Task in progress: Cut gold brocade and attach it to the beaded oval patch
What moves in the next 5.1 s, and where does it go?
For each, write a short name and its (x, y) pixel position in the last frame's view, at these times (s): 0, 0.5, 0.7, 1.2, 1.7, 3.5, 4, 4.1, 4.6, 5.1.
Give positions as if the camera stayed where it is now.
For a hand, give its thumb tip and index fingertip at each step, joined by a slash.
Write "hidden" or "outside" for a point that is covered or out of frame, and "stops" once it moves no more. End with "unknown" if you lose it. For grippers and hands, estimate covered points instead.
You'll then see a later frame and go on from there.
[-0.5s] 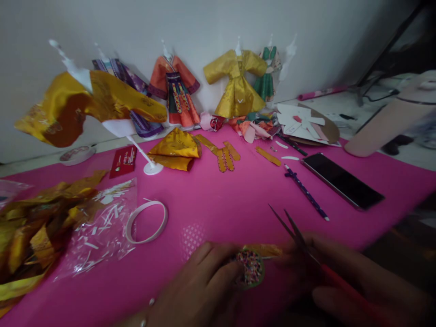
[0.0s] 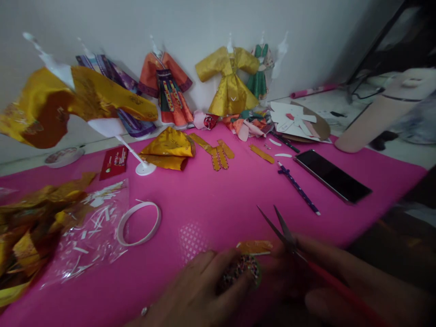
red-handled scissors: (304, 260) (302, 266) (302, 267) (302, 270) (302, 270) hidden hidden (291, 249) (292, 271) (294, 280)
oval patch with multicolored beads: (241, 272) (241, 277) (240, 278) (241, 279) (241, 280) (212, 234) (212, 234) (213, 234) (232, 261) (236, 263)
left hand: (240, 295)/(254, 268) (245, 292)/(252, 275) (247, 294)/(255, 277) (246, 292)/(253, 278) (247, 299)/(253, 281) (207, 236)/(213, 232) (209, 245)/(218, 228) (209, 245)/(219, 229) (228, 269)/(238, 260) (231, 273)/(240, 264)
right hand: (306, 307)/(257, 250) (304, 313)/(259, 258) (305, 314)/(258, 259) (301, 314)/(256, 259) (302, 315)/(257, 257) unknown

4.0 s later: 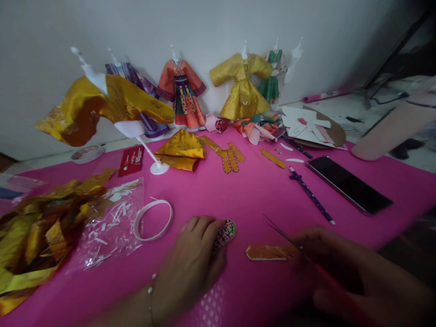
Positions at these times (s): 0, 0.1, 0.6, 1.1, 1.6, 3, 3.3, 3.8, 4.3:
red-handled scissors: hidden (305, 256) (305, 278) (307, 288) stops
oval patch with multicolored beads: (223, 234) (224, 235) (243, 262) (247, 265) stops
left hand: (220, 245)/(229, 229) (220, 245)/(230, 230) (239, 271)/(249, 262) (242, 275)/(251, 266) (242, 279)/(252, 267) (240, 279)/(250, 263) (242, 280)/(251, 267) (243, 281)/(250, 269) (240, 278)/(250, 266)

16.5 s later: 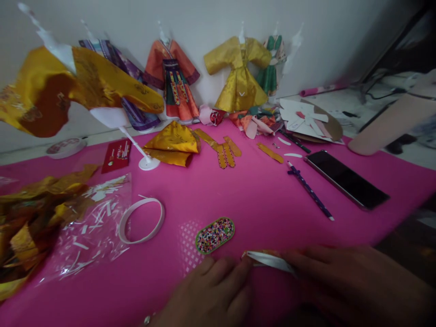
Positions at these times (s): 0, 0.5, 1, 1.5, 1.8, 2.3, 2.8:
red-handled scissors: (300, 270) (297, 269) (297, 269) (297, 269) (297, 268) (297, 259) (296, 250)
left hand: (250, 299)/(247, 287) (250, 301)/(246, 288) (249, 302)/(246, 288) (249, 299)/(246, 287) (250, 300)/(247, 287) (249, 297)/(245, 285) (224, 267)/(237, 261)

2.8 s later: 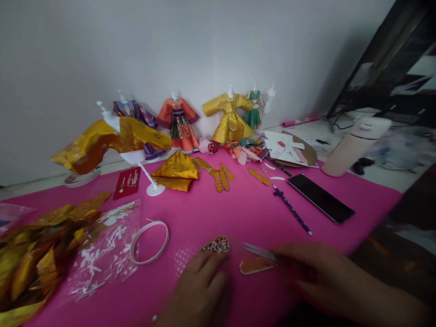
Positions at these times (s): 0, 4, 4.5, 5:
oval patch with multicolored beads: (215, 248) (231, 273) (231, 273) (234, 275)
left hand: (223, 281)/(234, 274) (232, 289)/(244, 280) stops

